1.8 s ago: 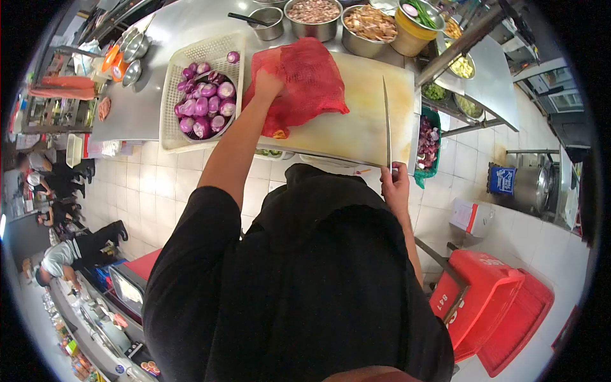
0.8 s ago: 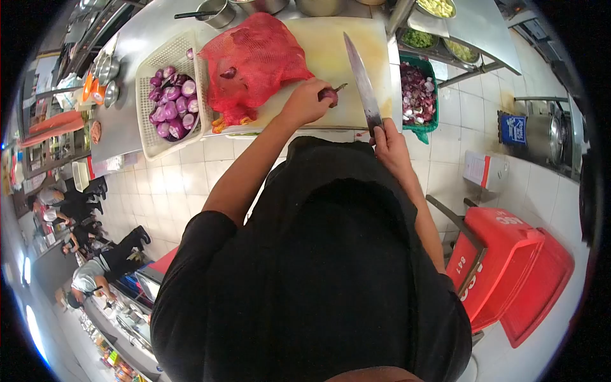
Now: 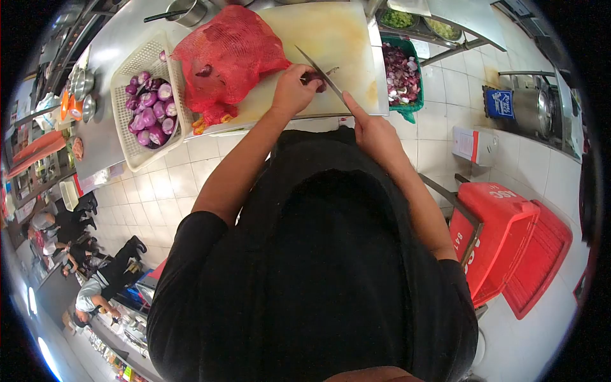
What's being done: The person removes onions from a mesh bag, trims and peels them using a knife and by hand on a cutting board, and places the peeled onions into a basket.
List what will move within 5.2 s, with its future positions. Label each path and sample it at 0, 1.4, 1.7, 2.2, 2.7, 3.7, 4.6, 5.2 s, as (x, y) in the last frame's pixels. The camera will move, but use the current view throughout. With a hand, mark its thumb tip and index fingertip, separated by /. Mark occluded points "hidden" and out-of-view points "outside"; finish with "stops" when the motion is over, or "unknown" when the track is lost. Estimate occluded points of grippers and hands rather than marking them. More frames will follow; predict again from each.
large kitchen knife: (326, 79) (319, 67) (319, 74) (316, 69) (308, 61) (319, 74) (313, 68) (316, 68)
red onion: (314, 81) (302, 77) stops
left hand: (319, 82)/(315, 73) (300, 74)/(297, 63) (304, 71)/(300, 63) (306, 73)/(300, 66) (302, 67)/(296, 63) (305, 75)/(299, 66) stops
right hand: (360, 122)/(348, 94) (341, 102)/(336, 72) (347, 117)/(339, 83) (341, 107)/(332, 78) (333, 100)/(322, 70) (344, 112)/(334, 83) (336, 103)/(326, 75) (344, 111)/(334, 81)

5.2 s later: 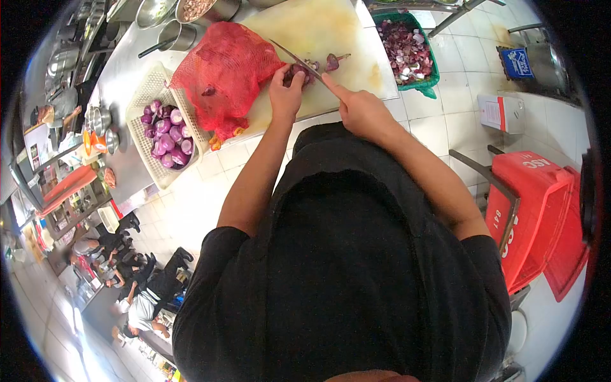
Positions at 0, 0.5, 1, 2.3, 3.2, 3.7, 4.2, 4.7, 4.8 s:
large kitchen knife: (305, 67) (307, 69) (302, 65) (302, 63) (313, 66) (315, 69) (305, 52) (275, 61) (275, 61)
left hand: (302, 72)/(293, 65) (302, 72)/(293, 66) (300, 72)/(293, 66) (299, 73)/(291, 66) (305, 66)/(295, 63) (286, 80)/(279, 66) (289, 81)/(283, 66) (305, 80)/(296, 67) (305, 81)/(296, 69)
right hand: (344, 104)/(327, 75) (348, 111)/(329, 79) (342, 102)/(320, 72) (341, 99)/(322, 72) (340, 96)/(325, 67) (343, 94)/(329, 68) (335, 74)/(326, 72) (317, 83)/(317, 66) (316, 84)/(316, 68)

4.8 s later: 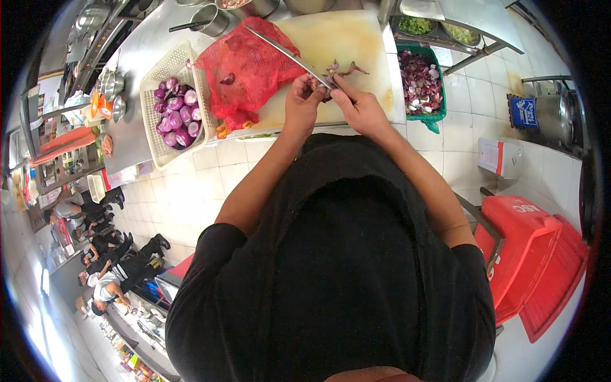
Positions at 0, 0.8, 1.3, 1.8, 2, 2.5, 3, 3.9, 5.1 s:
large kitchen knife: (302, 64) (335, 55) (294, 82) (296, 80) (328, 62) (325, 61) (325, 59) (333, 63) (312, 67)
red onion: (320, 88) (323, 96) (319, 101) (316, 99) (317, 97) (312, 90) (319, 89) (327, 96) (317, 96)
left hand: (324, 89)/(319, 76) (319, 97)/(312, 81) (319, 94)/(315, 81) (318, 94)/(310, 82) (312, 93)/(307, 82) (297, 81)/(313, 75) (307, 83)/(323, 83) (320, 94)/(324, 76) (325, 95)/(314, 73)
right hand: (335, 93)/(337, 80) (356, 75)/(360, 101) (332, 97)/(335, 81) (324, 94)/(331, 89) (344, 75)/(349, 100) (348, 76)/(340, 102) (347, 77)/(332, 95) (354, 80)/(357, 105) (340, 82)/(330, 87)

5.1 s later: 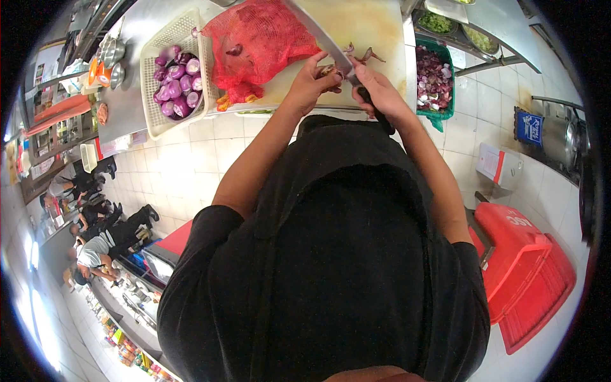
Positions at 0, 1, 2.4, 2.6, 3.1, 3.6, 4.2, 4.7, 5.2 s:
large kitchen knife: (329, 46) (340, 37) (351, 40) (340, 41) (327, 45) (342, 42) (357, 33) (367, 70) (349, 92)
red onion: (329, 76) (329, 73) (325, 69) (326, 69) (329, 70) (330, 66) (325, 64) (298, 67) (293, 76)
left hand: (338, 76)/(329, 53) (329, 71)/(326, 56) (322, 67)/(324, 57) (328, 71)/(325, 57) (336, 77)/(327, 56) (327, 62)/(329, 54) (312, 55)/(323, 55) (306, 69)/(294, 60) (301, 78)/(289, 67)
right hand: (359, 65)/(345, 69) (358, 58)/(360, 84) (366, 48)/(364, 78) (359, 54)/(357, 79) (352, 58)/(355, 84) (360, 51)/(354, 81) (372, 45)/(361, 72) (378, 86)/(384, 92) (380, 119)/(384, 123)

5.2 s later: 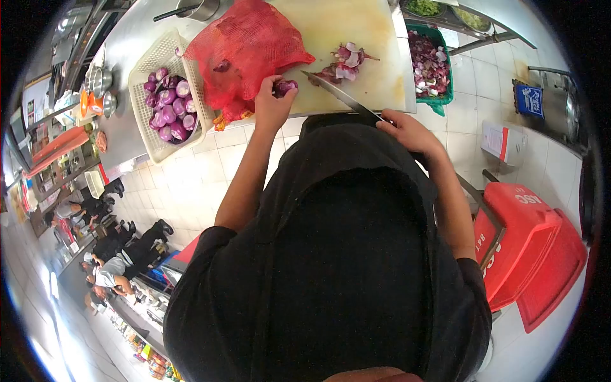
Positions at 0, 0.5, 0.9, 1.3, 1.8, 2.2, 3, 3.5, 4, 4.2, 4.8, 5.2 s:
large kitchen knife: (346, 98) (420, 77) (364, 73) (402, 66) (326, 77) (309, 88) (307, 86) (320, 67) (290, 93) (296, 88) stops
red onion: (285, 88) (291, 84) (295, 81) (301, 79) (332, 73) (338, 75) (341, 75) (331, 73) (331, 73) (327, 76) (338, 69) (322, 69)
onion trimmings and peels: (345, 64) (404, 22) hidden hidden hidden hidden hidden hidden hidden hidden hidden hidden
left hand: (295, 89)/(280, 79) (301, 87)/(286, 73) (306, 86)/(289, 72) (300, 79)/(296, 68) (321, 76)/(331, 61) (314, 68)/(341, 62) (318, 67)/(344, 63) (309, 63)/(335, 58) (305, 68)/(329, 58) (309, 72)/(327, 62) (317, 65)/(333, 55) (303, 72)/(313, 56)
right hand: (380, 123)/(385, 125) (430, 107)/(431, 115) (382, 93)/(381, 102) (412, 99)/(410, 97) (372, 115)/(376, 102) (359, 120)/(367, 95) (361, 117)/(371, 92) (376, 107)/(384, 88) (351, 115)/(357, 90) (353, 112)/(362, 88) (352, 115)/(361, 91) (350, 111)/(357, 90)

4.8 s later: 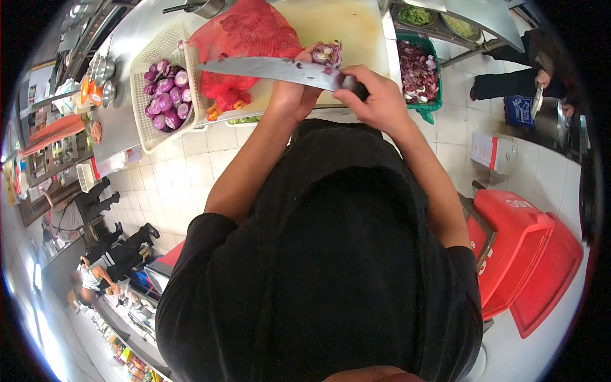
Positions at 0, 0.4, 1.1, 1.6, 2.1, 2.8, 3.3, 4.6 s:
large kitchen knife: (284, 70) (286, 68) (298, 50) (297, 57) (353, 49) (283, 49) (344, 77) (348, 44)
red onion: (327, 56) (312, 57) (317, 58) (310, 59) (309, 56) (303, 49) (301, 61) (307, 69)
left hand: (307, 51)/(322, 45) (294, 57)/(304, 45) (299, 53)/(308, 42) (299, 57)/(306, 47) (294, 52)/(301, 41) (303, 56)/(304, 43) (300, 62)/(296, 52) (300, 64)/(304, 58)
right hand: (337, 92)/(346, 73) (336, 91)/(343, 74) (347, 84)/(353, 73) (339, 86)/(347, 76) (378, 82)/(380, 82) (320, 76)/(335, 66) (365, 103)/(373, 106) (363, 70)/(364, 84)

